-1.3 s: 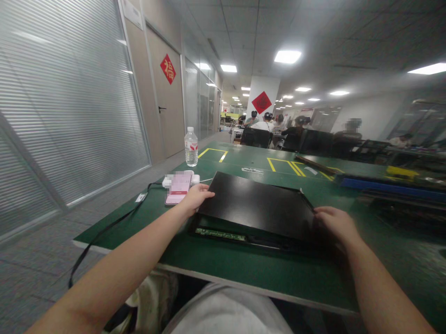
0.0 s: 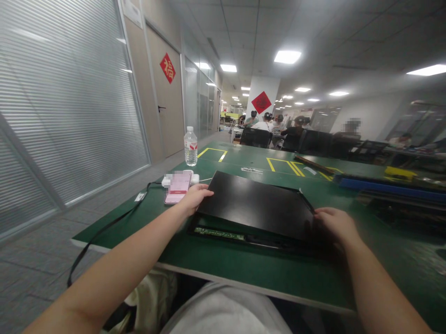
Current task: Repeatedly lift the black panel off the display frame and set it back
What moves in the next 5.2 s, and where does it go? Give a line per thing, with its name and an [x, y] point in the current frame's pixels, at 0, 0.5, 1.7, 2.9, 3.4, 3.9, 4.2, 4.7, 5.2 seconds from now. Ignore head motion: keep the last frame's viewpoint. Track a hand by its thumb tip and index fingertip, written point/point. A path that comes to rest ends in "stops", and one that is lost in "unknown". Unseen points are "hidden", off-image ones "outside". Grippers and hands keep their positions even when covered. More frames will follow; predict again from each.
left hand: [216, 195]/[212, 188] [217, 195]/[212, 188] [221, 194]/[218, 189] [217, 200]/[216, 196] [214, 202]/[213, 201] [213, 203]/[211, 199] [213, 204]/[211, 198] [215, 205]/[212, 196] [214, 222]/[224, 198]

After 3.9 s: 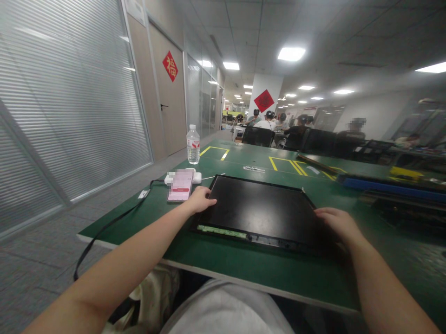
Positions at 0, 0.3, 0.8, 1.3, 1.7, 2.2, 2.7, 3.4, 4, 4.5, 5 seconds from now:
left hand: [215, 201]/[213, 197] [215, 202]/[213, 196] [217, 203]/[214, 195] [216, 220]/[226, 196] [211, 229]/[227, 202] [212, 226]/[229, 206] [219, 215]/[224, 202] [206, 199]/[214, 195] [206, 198]/[215, 194] [209, 196]/[219, 181] [213, 190]/[214, 182]
right hand: [319, 215]/[314, 214] [320, 215]/[315, 214] [319, 215]/[315, 215] [319, 214]/[313, 214] [310, 218]/[303, 214] [311, 217]/[303, 215] [317, 214]/[310, 210] unknown

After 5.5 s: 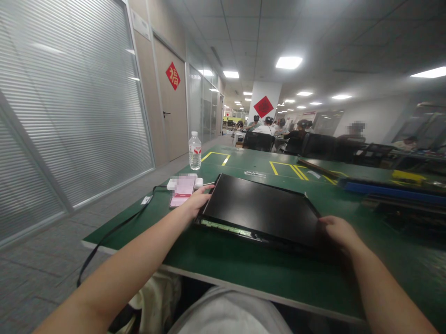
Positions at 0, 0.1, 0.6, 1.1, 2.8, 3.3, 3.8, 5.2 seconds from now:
black flat panel: [260, 207] [260, 207] [260, 209] [260, 208] [308, 196] [340, 205] [345, 210] [336, 209]
left hand: [218, 198]/[214, 186] [218, 199]/[218, 190] [214, 199]/[218, 194] [224, 199]/[220, 193] [221, 207]/[224, 195] [220, 212]/[224, 202] stops
right hand: [321, 227]/[316, 223] [322, 228]/[316, 223] [323, 229]/[315, 223] [323, 229]/[315, 223] [356, 212]/[361, 209] [374, 216]/[382, 214] [377, 218]/[385, 220] [356, 225]/[362, 217]

